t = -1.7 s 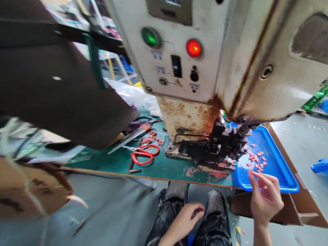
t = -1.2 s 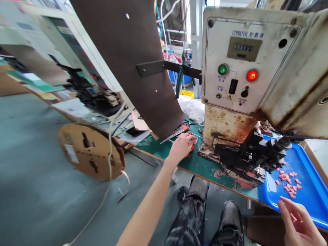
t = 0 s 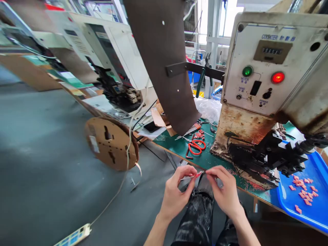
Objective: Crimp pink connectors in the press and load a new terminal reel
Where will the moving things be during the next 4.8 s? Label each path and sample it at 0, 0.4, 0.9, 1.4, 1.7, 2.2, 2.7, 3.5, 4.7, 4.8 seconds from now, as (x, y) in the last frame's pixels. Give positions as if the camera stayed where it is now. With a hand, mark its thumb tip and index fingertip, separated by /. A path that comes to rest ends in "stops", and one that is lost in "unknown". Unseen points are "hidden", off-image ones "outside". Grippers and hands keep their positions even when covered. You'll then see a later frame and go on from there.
pink connector with wire stub: (197, 176) (178, 176) (181, 180) (199, 185) hidden hidden hidden hidden hidden hidden
pink connector with wire stub: hidden hidden hidden hidden (249, 192) (256, 196) (269, 183) (270, 167) stops
left hand: (195, 175)/(194, 171) (180, 177)/(178, 174) (181, 180)/(181, 179) (197, 185)/(202, 186) (226, 187)/(226, 199) (260, 198)/(254, 202) (253, 201)/(248, 202) (225, 215)/(226, 218) stops
right hand: (209, 170)/(202, 173) (199, 148)/(193, 143) (190, 135)/(192, 137) (222, 172)/(220, 177) (250, 194)/(247, 192) (257, 204)/(258, 202) (270, 186)/(269, 186) (275, 168)/(276, 177) (274, 167)/(275, 178) (273, 166)/(273, 175)

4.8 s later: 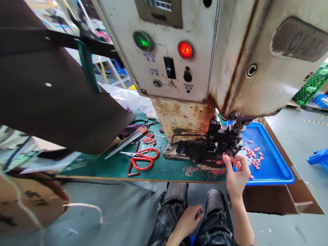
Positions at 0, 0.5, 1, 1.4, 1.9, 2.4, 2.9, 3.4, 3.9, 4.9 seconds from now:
red-handled scissors: (141, 157) (141, 157) (141, 157) (141, 157) (141, 157) (141, 157) (141, 157) (139, 163) (208, 201) (228, 231)
pink connector with wire stub: (224, 156) (236, 173) (246, 171) (205, 218) (186, 216) (181, 220) outside (115, 242) (160, 223) (194, 205)
left hand: (200, 215)/(203, 217) (199, 211)/(203, 209) (202, 205)/(210, 195) (204, 224)/(212, 189) (183, 219)/(188, 221) (176, 221)/(179, 226) outside outside/(112, 228) (158, 222)/(163, 209) (195, 207)/(193, 206)
right hand: (226, 155)/(229, 163) (237, 174)/(237, 174) (248, 175)/(248, 172) (205, 216)/(205, 209) (186, 218)/(187, 214) (180, 223)/(177, 231) (147, 239)/(141, 226) (145, 167)/(133, 163) (198, 212)/(203, 185) outside/(220, 208)

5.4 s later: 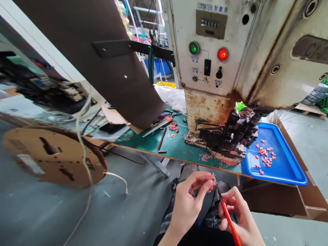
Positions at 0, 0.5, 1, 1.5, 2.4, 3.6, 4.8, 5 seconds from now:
red-handled scissors: (226, 210) (227, 212) (226, 215) (226, 215) (222, 207) (218, 201) (237, 208) (264, 214)
pink connector with wire stub: (213, 179) (214, 181) (213, 182) (213, 184) (210, 180) (186, 148) hidden hidden
pink connector with wire stub: hidden hidden hidden hidden hidden hidden (225, 178) (256, 183)
left hand: (213, 181)/(213, 179) (216, 185)/(215, 185) (216, 187)/(213, 188) (216, 188)/(212, 191) (215, 182)/(207, 184) (187, 147)/(184, 149) (229, 180)/(223, 181) (263, 187)/(250, 186)
right hand: (218, 223)/(221, 200) (219, 220)/(221, 202) (214, 214)/(221, 204) (215, 210)/(222, 207) (211, 199)/(221, 205) (206, 201)/(212, 190) (229, 218)/(231, 195) (262, 224)/(256, 202)

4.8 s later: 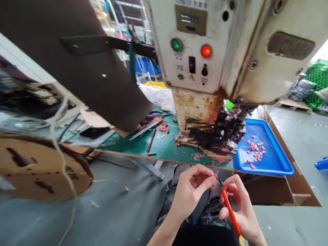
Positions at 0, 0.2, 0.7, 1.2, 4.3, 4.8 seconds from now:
red-handled scissors: (228, 204) (254, 206) (306, 217) (317, 210) hidden (219, 201)
pink connector with wire stub: (216, 176) (245, 178) (307, 189) (316, 186) hidden hidden
pink connector with wire stub: hidden hidden hidden hidden (163, 132) (161, 150)
left hand: (219, 177)/(214, 178) (252, 181)/(240, 181) (316, 194)/(298, 189) (324, 191)/(308, 187) (161, 135)/(165, 131) (164, 153)/(163, 149)
right hand: (220, 214)/(223, 192) (252, 216)/(247, 196) (294, 206)/(297, 204) (304, 199)/(310, 203) unknown

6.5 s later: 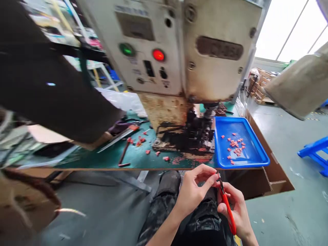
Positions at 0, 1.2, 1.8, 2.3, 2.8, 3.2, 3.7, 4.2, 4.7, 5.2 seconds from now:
red-handled scissors: (227, 205) (274, 202) (287, 200) (292, 204) (288, 200) (298, 206) (268, 206) (238, 207) (217, 193) (218, 194)
pink connector with wire stub: (218, 176) (269, 177) hidden hidden hidden hidden hidden hidden hidden hidden
pink connector with wire stub: (166, 159) (166, 159) (166, 159) (166, 159) (166, 159) (166, 159) (167, 161) (182, 172) (201, 186) (203, 184)
left hand: (220, 176)/(216, 177) (273, 176)/(267, 175) (281, 180)/(284, 180) (286, 183)/(290, 184) (284, 180)/(289, 183) (282, 171)/(284, 173) (167, 159)/(167, 162) (167, 160)/(170, 162) (200, 188)/(201, 191) (201, 188)/(203, 181)
right hand: (217, 208)/(213, 187) (263, 188)/(258, 187) (276, 186)/(276, 191) (281, 185)/(283, 199) (282, 183)/(281, 196) (287, 190)/(287, 201) unknown

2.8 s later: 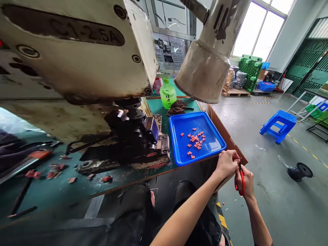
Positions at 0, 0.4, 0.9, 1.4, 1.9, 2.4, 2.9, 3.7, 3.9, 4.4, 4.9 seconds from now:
red-handled scissors: (240, 178) (247, 179) (224, 190) (196, 204) (161, 203) (166, 203) (162, 204) (154, 213) (154, 215) (164, 211) (168, 206)
pink connector with wire stub: (107, 179) (107, 179) (105, 187) (126, 193) (151, 201) (155, 197) (153, 196) (153, 198) (153, 200) (149, 203) (153, 201)
left hand: (237, 161)/(241, 162) (232, 155)/(233, 156) (95, 187)/(98, 191) (98, 188)/(105, 188) (140, 206)/(142, 209) (144, 205)/(146, 196) (137, 207)/(144, 197) (143, 204)/(151, 203) (139, 206)/(143, 213) (130, 210)/(133, 220) (134, 210)/(138, 211)

